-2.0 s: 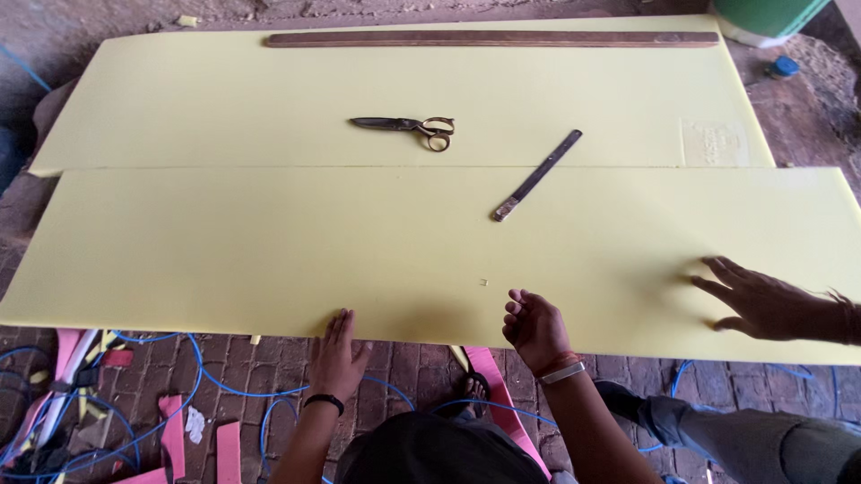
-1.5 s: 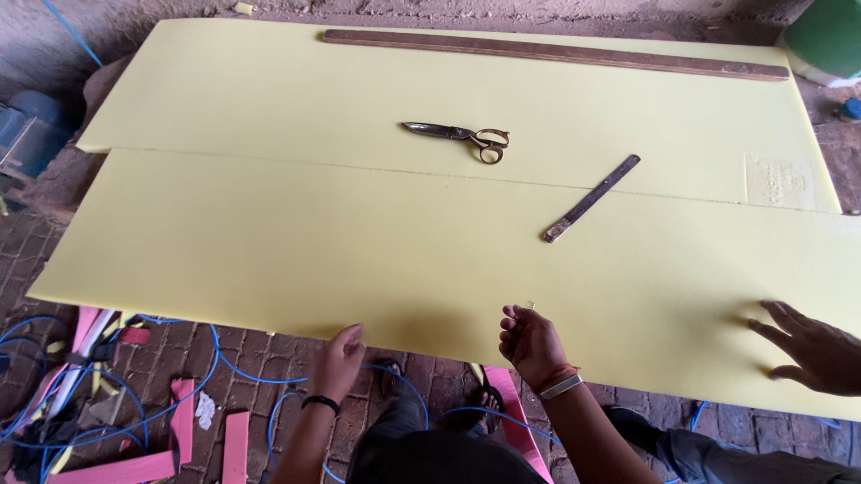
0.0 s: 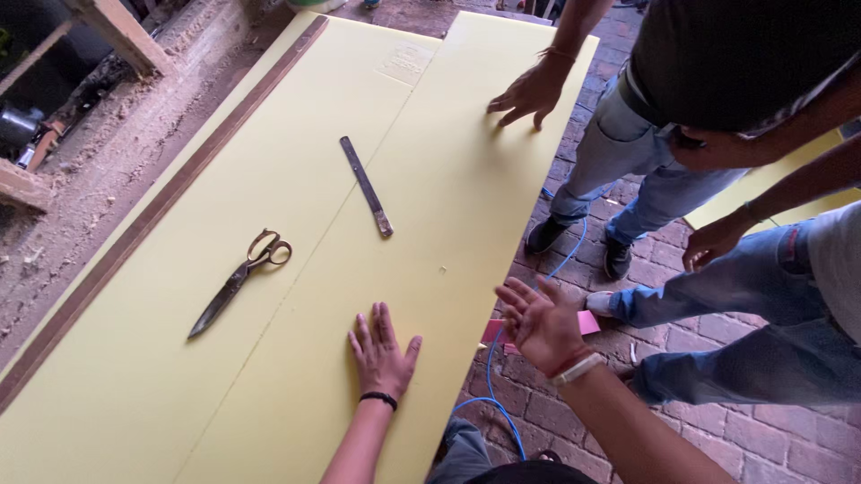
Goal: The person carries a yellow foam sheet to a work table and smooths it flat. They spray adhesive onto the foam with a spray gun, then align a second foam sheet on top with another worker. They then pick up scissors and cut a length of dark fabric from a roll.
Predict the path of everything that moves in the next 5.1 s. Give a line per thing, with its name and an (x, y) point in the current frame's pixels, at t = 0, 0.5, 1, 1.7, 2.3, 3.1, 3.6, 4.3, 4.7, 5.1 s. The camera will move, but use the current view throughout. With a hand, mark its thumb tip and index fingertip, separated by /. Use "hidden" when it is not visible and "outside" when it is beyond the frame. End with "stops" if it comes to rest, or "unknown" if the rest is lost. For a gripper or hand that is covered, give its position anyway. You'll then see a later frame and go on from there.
large metal scissors: (241, 276) (241, 276) (241, 276) (255, 277) outside outside outside outside outside outside
left hand: (418, 336)/(378, 302) (451, 402)/(402, 375) (364, 396)/(316, 386) (261, 304)/(245, 295) outside outside outside outside outside outside
right hand: (536, 277)/(504, 276) (580, 340)/(548, 342) (511, 350)/(494, 357) (535, 415)/(521, 413) outside outside outside outside outside outside

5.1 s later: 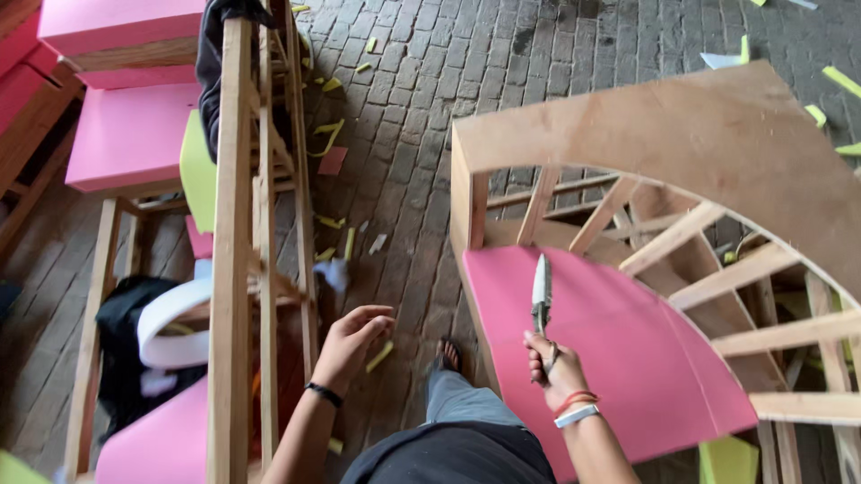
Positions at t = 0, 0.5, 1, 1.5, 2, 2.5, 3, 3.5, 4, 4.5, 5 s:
large metal scissors: (541, 309) (507, 111) (520, 14) outside outside outside outside outside outside outside outside
left hand: (385, 322)/(394, 312) (302, 110)/(313, 115) outside/(488, 4) outside outside outside outside outside outside outside outside
right hand: (530, 335)/(527, 346) (493, 126)/(489, 143) (504, 25)/(503, 26) (572, 2)/(568, 18) outside outside outside outside outside outside outside

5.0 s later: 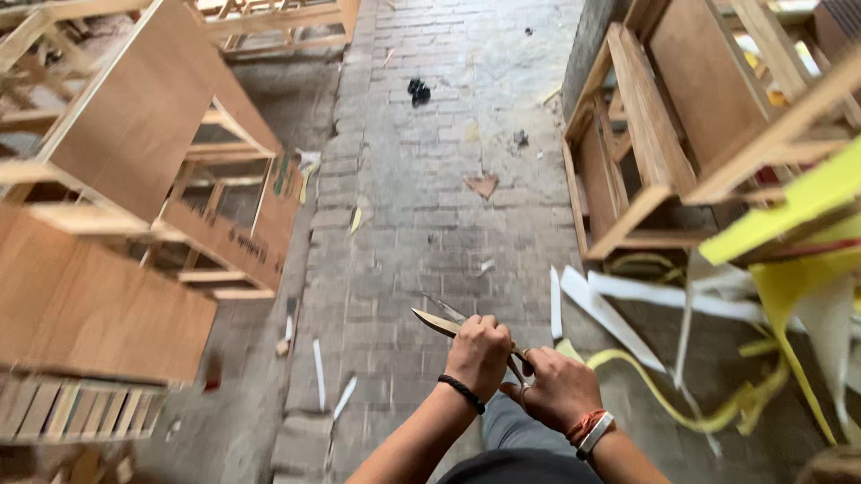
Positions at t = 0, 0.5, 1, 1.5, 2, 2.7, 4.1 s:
large metal scissors: (484, 339) (417, 108) outside outside outside outside outside
left hand: (503, 346)/(499, 345) (433, 103)/(422, 98) outside outside outside outside outside
right hand: (500, 387)/(527, 372) (438, 130)/(452, 119) (475, 4)/(488, 11) outside outside outside outside

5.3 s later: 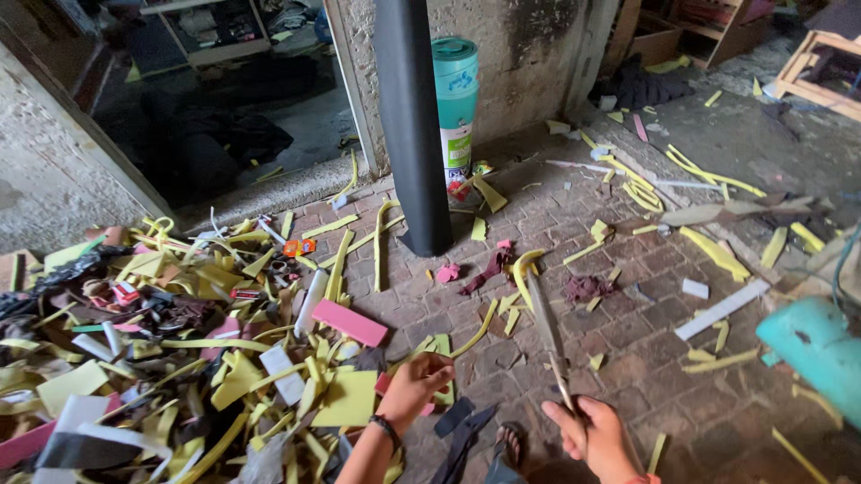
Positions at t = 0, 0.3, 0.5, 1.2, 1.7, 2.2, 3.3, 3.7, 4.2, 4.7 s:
large metal scissors: (556, 356) (511, 200) (493, 145) (459, 36) outside outside outside outside outside outside
roll of dark fabric: (410, 121) (410, 121) (410, 121) (410, 121) (403, 6) outside (430, 4) (418, 2) outside (395, 1)
left hand: (453, 368)/(452, 366) (395, 255)/(398, 258) (378, 204)/(379, 209) (390, 14)/outside outside outside outside outside/(404, 4) outside (398, 3)/(391, 6)
right hand: (551, 408)/(562, 423) (505, 228)/(508, 235) (485, 169)/(487, 175) (449, 54)/(453, 59) (407, 12)/(417, 10) outside outside (450, 2)/(453, 1) (443, 17)/(456, 19) (487, 1)/outside

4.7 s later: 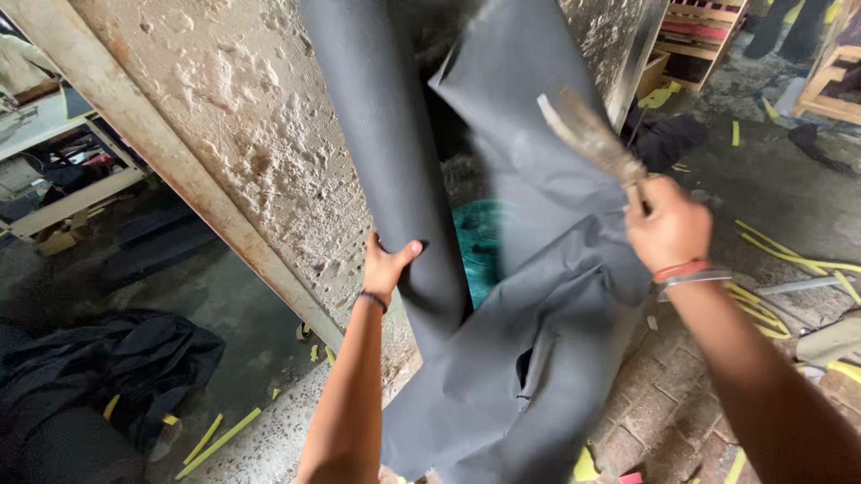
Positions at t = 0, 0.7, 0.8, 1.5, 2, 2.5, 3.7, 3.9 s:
large metal scissors: (619, 161) (538, 303) (536, 299) (516, 272) (604, 228) (550, 238) (540, 287) (566, 288)
roll of dark fabric: (410, 222) (451, 283) (430, 286) (409, 254) (414, 268) (404, 260) (431, 263) (418, 279)
left hand: (427, 235)/(393, 216) (433, 288)/(442, 274) (401, 303)/(405, 300) (486, 292)/(479, 293) (407, 279)/(383, 269) (351, 253)/(387, 244) (404, 324)/(381, 316) (408, 300)/(384, 300)
right hand: (626, 202)/(641, 192) (464, 257)/(471, 255) (485, 260)/(493, 261) (497, 325)/(498, 303) (551, 279)/(580, 272) (515, 287)/(543, 279) (534, 324)/(552, 318) (557, 328)/(569, 321)

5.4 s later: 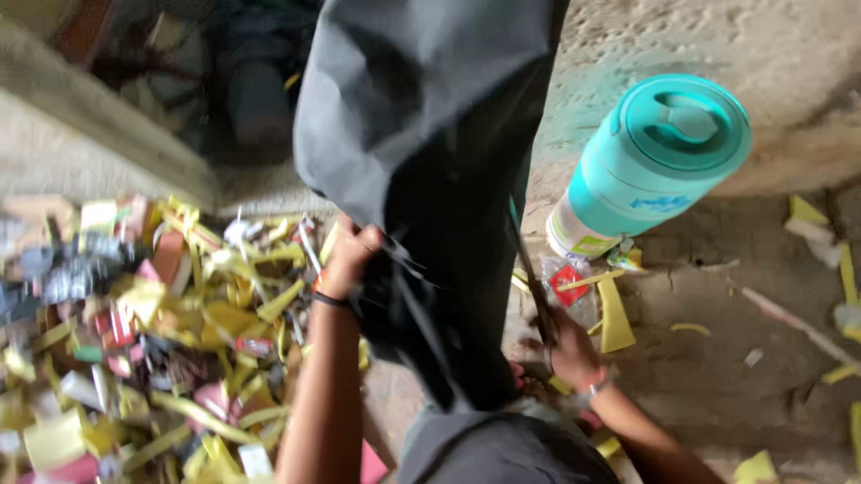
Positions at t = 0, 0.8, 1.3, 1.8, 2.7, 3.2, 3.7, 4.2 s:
large metal scissors: (535, 285) (590, 25) outside outside outside outside (438, 179) (455, 280)
roll of dark fabric: (451, 202) (383, 114) (410, 3) outside outside (420, 17) (424, 112) (428, 197)
left hand: (385, 221)/(380, 192) (57, 116)/(70, 90) outside outside outside outside unknown
right hand: (526, 341)/(531, 321) (519, 296)/(538, 284) outside outside outside outside (470, 161)/(454, 146) (456, 264)/(457, 259)

